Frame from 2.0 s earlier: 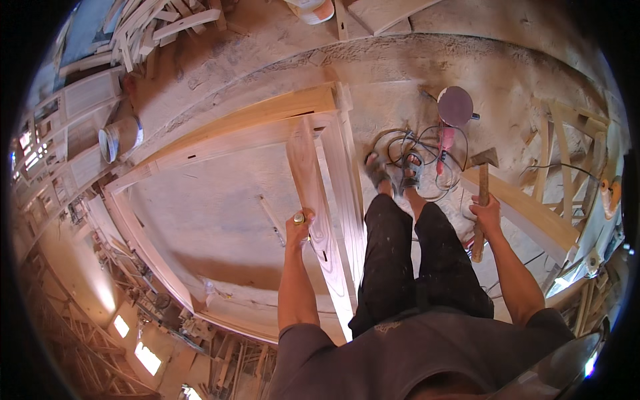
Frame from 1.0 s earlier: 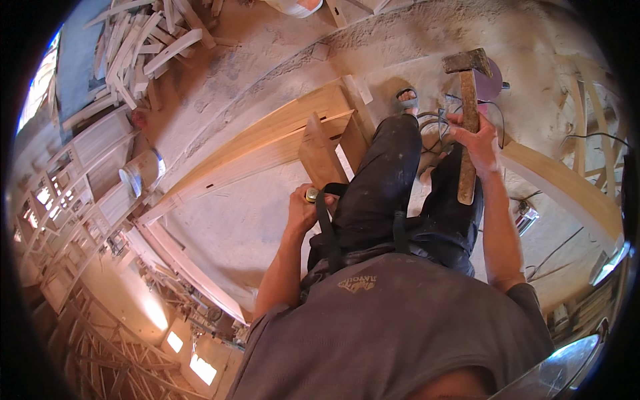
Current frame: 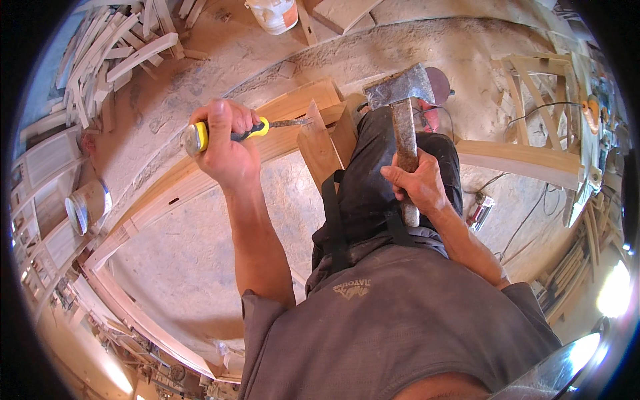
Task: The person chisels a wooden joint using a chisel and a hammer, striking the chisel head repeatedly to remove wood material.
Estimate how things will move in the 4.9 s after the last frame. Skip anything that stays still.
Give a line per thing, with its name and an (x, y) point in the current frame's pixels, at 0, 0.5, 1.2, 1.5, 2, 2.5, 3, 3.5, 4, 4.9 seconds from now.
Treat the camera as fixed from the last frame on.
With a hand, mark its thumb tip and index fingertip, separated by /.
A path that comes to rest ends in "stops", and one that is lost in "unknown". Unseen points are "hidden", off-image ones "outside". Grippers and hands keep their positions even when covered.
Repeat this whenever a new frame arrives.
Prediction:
chisel with yellow and black handle: (243, 131) (298, 106) (356, 126) (354, 119) (344, 112) (340, 109) (321, 127) (352, 146) (351, 132) (237, 158)
hatchet with wooden handle: (404, 130) (425, 108) (477, 140) (488, 133) (496, 149) (506, 137) (456, 123) (477, 133) (481, 126) (469, 142)
left hand: (215, 103)/(227, 117) (324, 76)/(315, 99) (395, 99)/(373, 114) (387, 95)/(368, 107) (376, 79)/(358, 100) (365, 73)/(349, 95) (334, 108)/(323, 115) (389, 119)/(371, 141) (388, 105)/(370, 123) (245, 121)/(243, 127)
right hand: (383, 167)/(396, 171) (401, 153)/(413, 153) (439, 152)/(452, 160) (443, 146)/(457, 145) (444, 144)/(457, 149) (427, 140)/(444, 130) (417, 149)/(436, 146) (446, 153)/(461, 155) (449, 150)/(465, 146) (426, 159)/(445, 160)

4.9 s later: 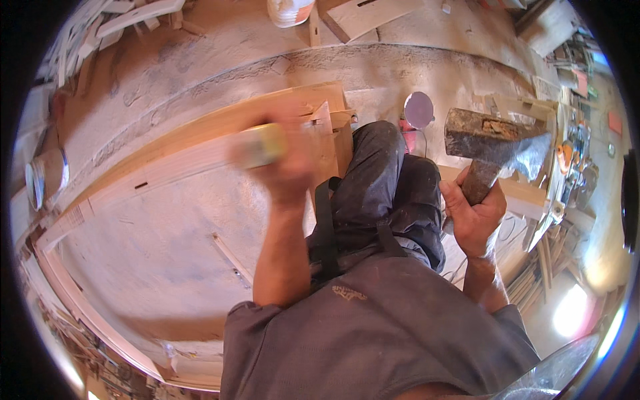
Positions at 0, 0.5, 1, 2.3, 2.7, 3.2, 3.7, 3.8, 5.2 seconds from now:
chisel with yellow and black handle: (265, 143) (268, 125) (308, 100) hidden (335, 111) (282, 127) (288, 173) (293, 178) (282, 119)
hatchet with wooden handle: (483, 172) (463, 180) (475, 163) (401, 156) (444, 132) (434, 160) (430, 195) (431, 188) (442, 167)
left hand: (286, 104)/(283, 110) (255, 90)/(257, 111) (336, 77)/(332, 90) (375, 119)/(365, 116) (374, 121)/(364, 109) (285, 97)/(285, 110) (309, 180)/(296, 179) (315, 186)/(302, 182) (277, 83)/(274, 106)
right hand: (444, 180)/(458, 183) (436, 195)/(447, 198) (449, 181)/(456, 173) (433, 185)/(443, 166) (463, 178)/(480, 162) (430, 189)/(438, 176) (420, 205)/(423, 202) (421, 197)/(424, 195) (432, 182)/(433, 177)

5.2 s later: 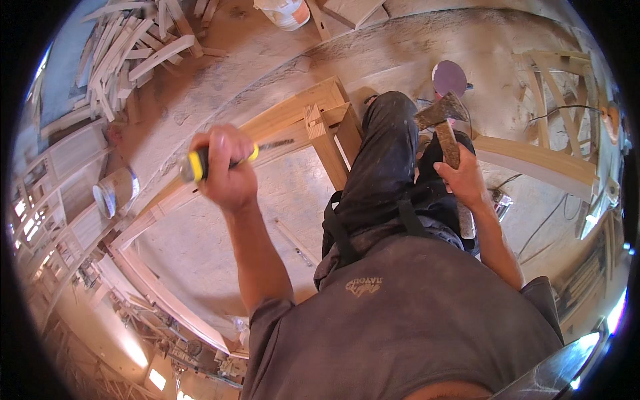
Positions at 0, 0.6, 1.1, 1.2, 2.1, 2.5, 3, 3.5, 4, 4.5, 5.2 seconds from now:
chisel with yellow and black handle: (228, 158) (247, 117) (279, 109) (288, 112) (301, 117) (367, 109) (197, 145) (228, 128) (237, 128) (263, 117) (282, 115)
hatchet with wooden handle: (449, 146) (427, 138) (430, 124) (455, 105) (348, 120) (448, 125) (454, 173) (429, 162) (421, 160) (454, 81) (407, 89)
left hand: (218, 137)/(221, 152) (251, 90)/(250, 96) (305, 85)/(297, 95) (320, 91)/(307, 100) (332, 107)/(322, 105) (392, 110)/(378, 109) (193, 129)/(179, 117) (213, 105)/(220, 117) (231, 103)/(227, 108) (296, 104)/(286, 107) (322, 114)/(307, 120)
right hand: (438, 164)/(442, 157) (418, 166)/(429, 154) (420, 154)/(433, 136) (412, 147)/(431, 122) (394, 151)/(394, 125) (435, 147)/(448, 121) (438, 189)/(448, 190) (419, 184)/(427, 177) (411, 187)/(421, 168) (349, 107)/(370, 89) (347, 135)/(358, 104)

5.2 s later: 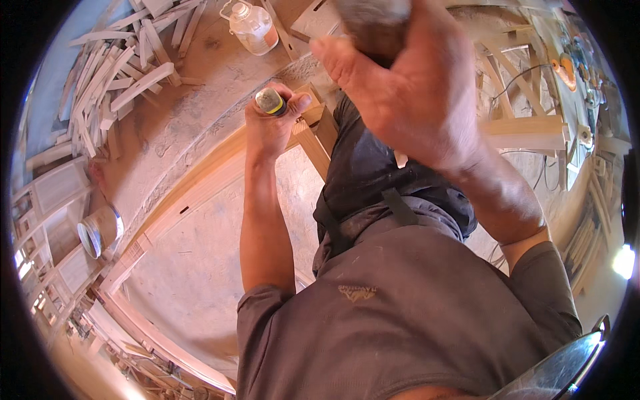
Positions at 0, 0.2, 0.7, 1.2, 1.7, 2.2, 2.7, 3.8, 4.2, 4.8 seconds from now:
chisel with yellow and black handle: (273, 103) (280, 112) (292, 131) (298, 135) (237, 104) (243, 112) (275, 71) (281, 106) (269, 98) (210, 86)
hatchet with wooden handle: (377, 30) (311, 91) (403, 106) (437, 148) (420, 133) (414, 135) (474, 47) (304, 98) (322, 84) (436, 138)
left hand: (308, 99)/(295, 106) (310, 94)/(299, 95) (317, 108)/(306, 117) (311, 116)/(302, 118) (244, 93)/(234, 99) (255, 93)/(245, 100) (302, 65)/(294, 76) (305, 87)/(295, 93) (300, 90)/(296, 87) (205, 76)/(190, 59)
right hand: (341, 72)/(346, 45) (355, 97)/(349, 78) (402, 129)/(407, 112) (424, 162)/(430, 159) (412, 154)/(420, 154) (408, 160)/(414, 158) (422, 44)/(430, 49) (365, 106)/(367, 85) (376, 118)/(376, 98) (422, 158)/(431, 156)

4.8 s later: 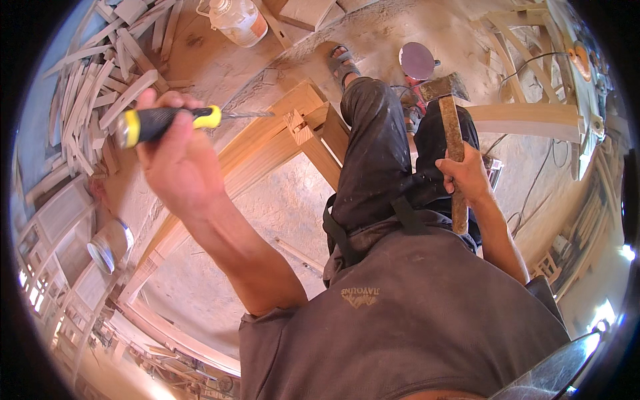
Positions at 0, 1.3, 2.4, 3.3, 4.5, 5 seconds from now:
chisel with yellow and black handle: (185, 120) (246, 133) (270, 127) (240, 145) (262, 116) (272, 118)
hatchet with wooden handle: (453, 138) (422, 124) (310, 116) (433, 138) (313, 99) (444, 89)
left hand: (176, 112)/(153, 92) (254, 102)/(244, 103) (300, 104)/(290, 105) (236, 122)/(228, 127) (289, 98)/(282, 101) (302, 103)/(291, 113)
right hand: (439, 160)/(448, 158) (419, 162)/(421, 146) (392, 141)/(396, 121) (432, 170)/(434, 158) (389, 130)/(395, 107) (401, 142)/(422, 118)

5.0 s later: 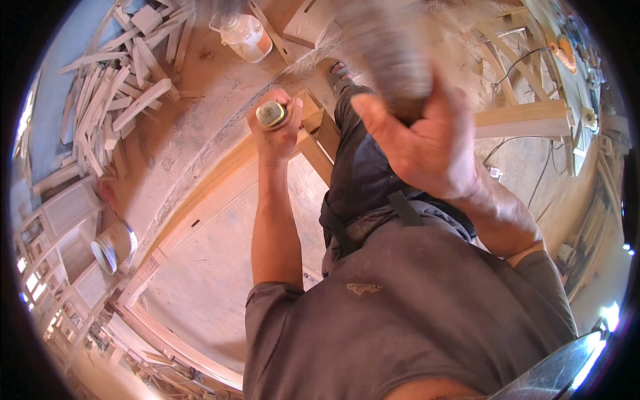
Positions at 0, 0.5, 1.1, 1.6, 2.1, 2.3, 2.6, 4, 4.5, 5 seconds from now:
chisel with yellow and black handle: (273, 115) (272, 113) (222, 139) (243, 140) (260, 139) (260, 136) (266, 138) (251, 134) (265, 132) (278, 130)
hatchet with wooden handle: (395, 70) (407, 64) (413, 127) (393, 115) (292, 106) (276, 122) (290, 129) (413, 115) (305, 124) (371, 106)
left hand: (298, 103)/(289, 112) (295, 102)/(288, 107) (200, 126)/(204, 136) (244, 119)/(242, 132) (278, 120)/(276, 126) (276, 117)/(273, 124) (281, 114)/(277, 119) (265, 112)/(261, 118) (293, 108)/(285, 108) (299, 118)/(290, 118)
right hand: (367, 115)/(380, 93) (360, 108)/(377, 83) (404, 157)/(405, 142) (393, 154)/(396, 135) (351, 129)/(350, 104) (344, 134)/(343, 114) (355, 132)/(349, 113) (411, 143)/(414, 136) (368, 125)/(360, 108) (397, 138)/(398, 118)

